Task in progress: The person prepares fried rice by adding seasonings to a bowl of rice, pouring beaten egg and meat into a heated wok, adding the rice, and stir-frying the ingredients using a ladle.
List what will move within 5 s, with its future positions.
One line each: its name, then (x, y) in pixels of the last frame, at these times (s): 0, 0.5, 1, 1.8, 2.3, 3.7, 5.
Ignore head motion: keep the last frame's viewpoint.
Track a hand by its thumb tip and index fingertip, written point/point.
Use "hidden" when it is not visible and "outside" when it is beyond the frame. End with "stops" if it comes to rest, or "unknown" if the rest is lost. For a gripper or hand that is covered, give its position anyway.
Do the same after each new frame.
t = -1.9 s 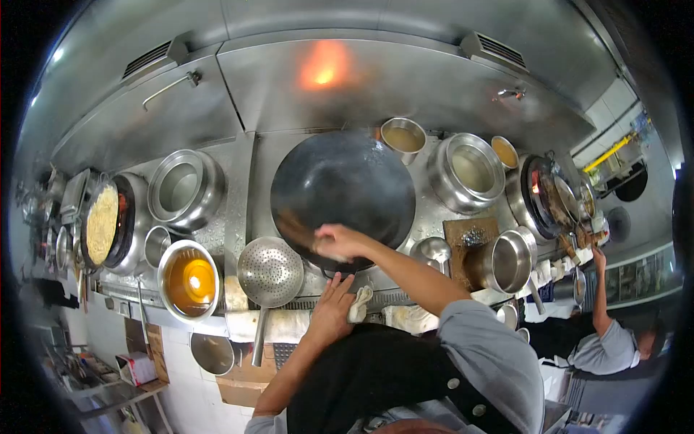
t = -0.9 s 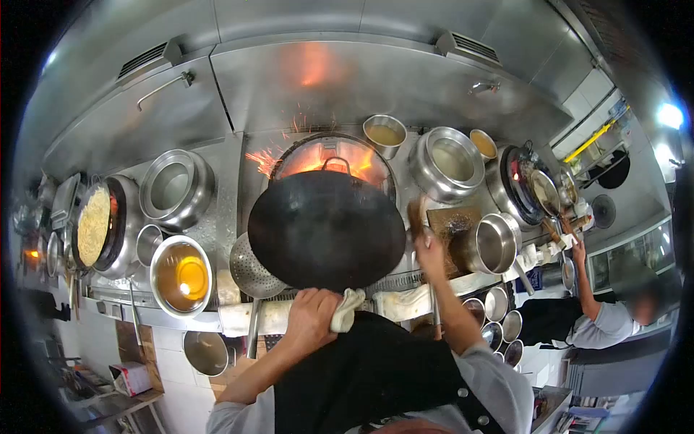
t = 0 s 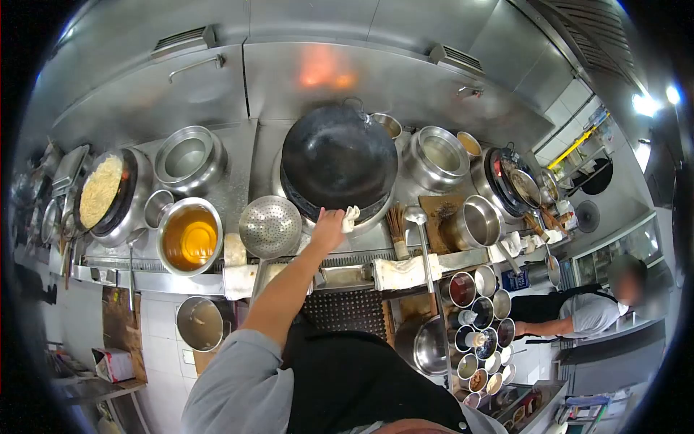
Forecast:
small white cloth: (350, 219) (306, 369) (253, 385) (269, 344) (290, 381) hidden outside
left hand: (340, 229)/(342, 214) (309, 375)/(305, 365) (268, 393)/(263, 387) (274, 344)/(270, 344) (297, 381)/(287, 382) (278, 318)/(275, 315) outside
right hand: (373, 343)/(372, 339) (389, 404)/(388, 405) (406, 359)/(408, 358) (400, 236)/(407, 236) (401, 245)/(407, 233) outside outside

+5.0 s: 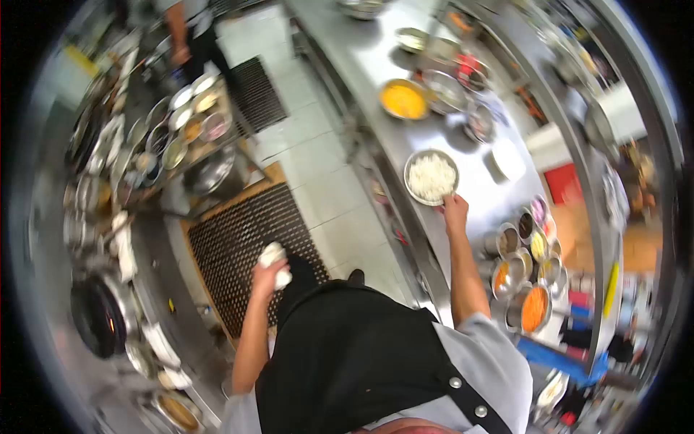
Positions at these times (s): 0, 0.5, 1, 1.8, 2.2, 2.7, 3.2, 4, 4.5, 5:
small white cloth: (274, 264) (209, 223) (171, 236) (191, 166) (190, 157) (191, 152) (186, 135) (169, 154) (168, 138) (175, 158)
steel bowl of white rice: (430, 177) (190, 192) (147, 192) (177, 121) (180, 116) (182, 113) (181, 99) (168, 124) (166, 110) (178, 130)
small metal seasoning spoon: (203, 102) (203, 102) (201, 99) (200, 86) (202, 90) (203, 82) (194, 72) (174, 93) (181, 68) (177, 79)
left hand: (283, 258)/(281, 253) (214, 217)/(214, 206) (173, 224)/(172, 220) (193, 156)/(189, 160) (192, 148)/(187, 153) (192, 143)/(187, 147) (188, 126)/(184, 129) (172, 145)/(169, 148) (171, 129)/(168, 131) (178, 148)/(175, 152)
right hand: (443, 193)/(439, 195) (246, 183)/(250, 186) (208, 97)/(216, 92) (205, 75)/(209, 80) (207, 80)/(210, 84) (210, 71)/(210, 77) (202, 63)/(204, 68) (180, 85)/(182, 89) (186, 64)/(186, 69) (184, 73)/(185, 77)

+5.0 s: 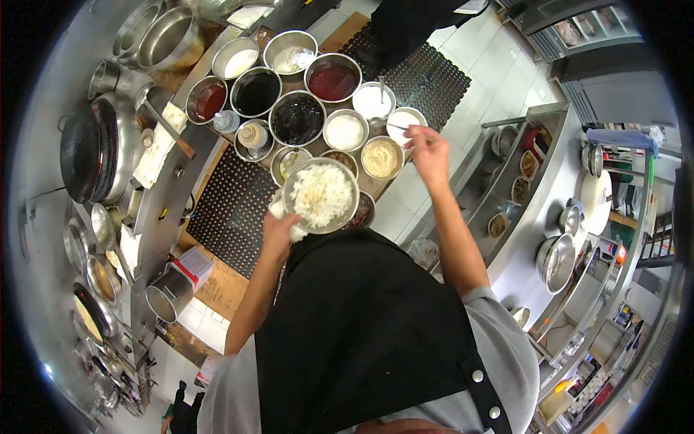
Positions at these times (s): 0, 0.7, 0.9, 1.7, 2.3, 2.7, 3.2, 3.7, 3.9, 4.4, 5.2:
large black wok: (80, 152) (80, 152) (80, 152) (80, 152) (80, 152) (80, 152) (80, 152) (80, 152) (80, 152) (68, 166) (79, 166)
small white cloth: (285, 216) (269, 241) (277, 219) (293, 244) (366, 377) (343, 366) (188, 277) (108, 244) (93, 202) (92, 199) (63, 236)
steel bowl of white rice: (321, 195) (295, 208) (307, 190) (328, 255) (375, 384) (377, 401) (377, 401) hidden hidden hidden hidden
small metal seasoning spoon: (399, 127) (356, 129) (362, 137) hidden hidden hidden hidden hidden hidden hidden hidden
long steel ladle with wooden handle: (163, 122) (163, 122) (163, 122) (163, 122) (163, 122) (163, 122) (163, 122) (163, 122) (163, 122) (163, 122) (132, 114)
left hand: (299, 214)/(293, 195) (279, 235)/(272, 217) (287, 214)/(283, 196) (302, 254)/(316, 236) (367, 385)/(374, 379) (341, 370)/(347, 364) (194, 280)/(187, 270) (94, 240)/(103, 232) (81, 205)/(91, 194) (86, 191)/(91, 191) (62, 232)/(63, 228)
right hand: (414, 128)/(408, 127) (379, 130)/(374, 130) (399, 146)/(389, 145) (324, 305)/(329, 300) (293, 403)/(293, 395) (296, 401)/(300, 392) (322, 354)/(322, 353) (272, 289)/(273, 287) (219, 277)/(225, 275) (158, 176)/(158, 165) (136, 184)/(142, 179)

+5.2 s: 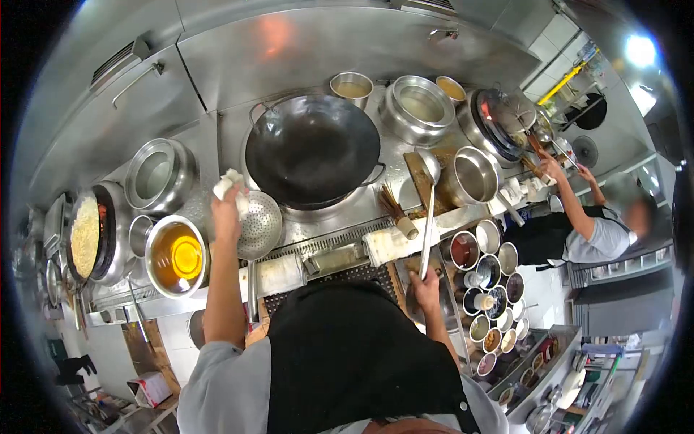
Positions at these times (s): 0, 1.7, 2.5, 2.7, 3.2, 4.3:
small white cloth: (229, 186) (312, 375) (269, 404) (292, 393) (339, 329) (238, 263)
long steel ladle with wooden handle: (430, 206) (297, 351) (261, 364) (273, 356) (344, 321) (429, 166)
left hand: (238, 182)/(237, 177) (322, 367)/(316, 360) (275, 394)/(263, 383) (298, 383)/(290, 373) (337, 319)/(341, 312) (241, 250)/(240, 246)
right hand: (413, 271)/(417, 271) (413, 380)/(412, 376) (396, 413)/(397, 409) (400, 415)/(401, 410) (385, 372)/(386, 353) (429, 215)/(434, 202)

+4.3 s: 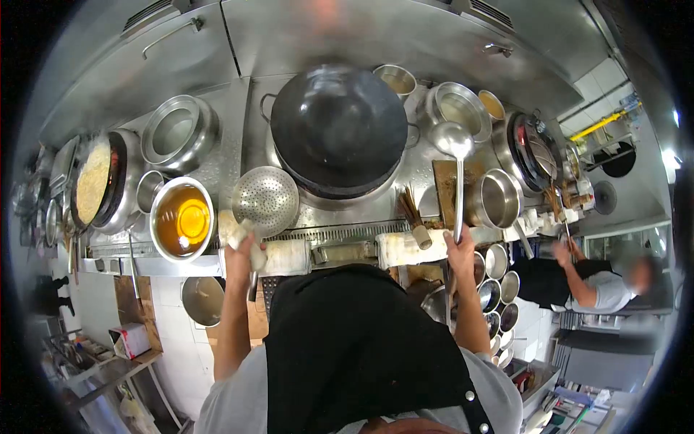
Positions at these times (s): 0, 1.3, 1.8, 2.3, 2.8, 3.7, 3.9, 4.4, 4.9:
small white cloth: (247, 243) (332, 208) (237, 331) (224, 350) (271, 270) (321, 262) (308, 288) (331, 342) (382, 409)
long steel ladle with wooden handle: (459, 182) (412, 165) (207, 241) (198, 244) (258, 197) (389, 159) (389, 169) (432, 318) outside
left hand: (252, 231)/(252, 225) (334, 190)/(335, 200) (245, 332)/(239, 321) (228, 346)/(223, 340) (280, 275)/(274, 264) (328, 280)/(325, 260) (311, 304)/(311, 286) (331, 357)/(334, 341) (316, 360)/(321, 355)
right hand: (448, 232)/(457, 220) (413, 225)/(411, 215) (231, 262)/(223, 247) (216, 259)/(215, 256) (293, 225)/(278, 222) (394, 210)/(398, 187) (383, 216)/(391, 196) (410, 354)/(415, 338) outside

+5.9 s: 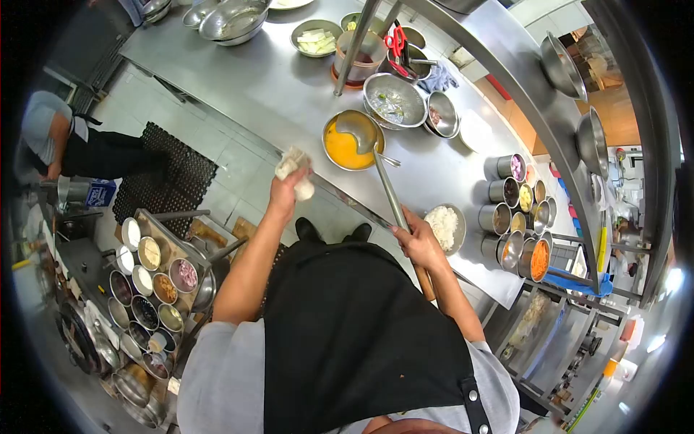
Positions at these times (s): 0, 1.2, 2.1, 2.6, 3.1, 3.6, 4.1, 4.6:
small white cloth: (295, 174) (298, 227) (319, 340) (314, 372) (342, 404) (348, 392) outside outside
long steel ladle with wooden handle: (383, 177) (405, 186) (416, 207) (331, 320) outside outside outside outside
left hand: (302, 167)/(301, 157) (308, 221)/(303, 214) (328, 337)/(323, 340) (322, 370)/(317, 370) (338, 401)/(338, 402) (341, 390)/(345, 389) outside outside
right hand: (395, 227)/(398, 205) (436, 215)/(414, 212) (439, 219)/(422, 219) (365, 333)/(352, 325) outside outside outside outside

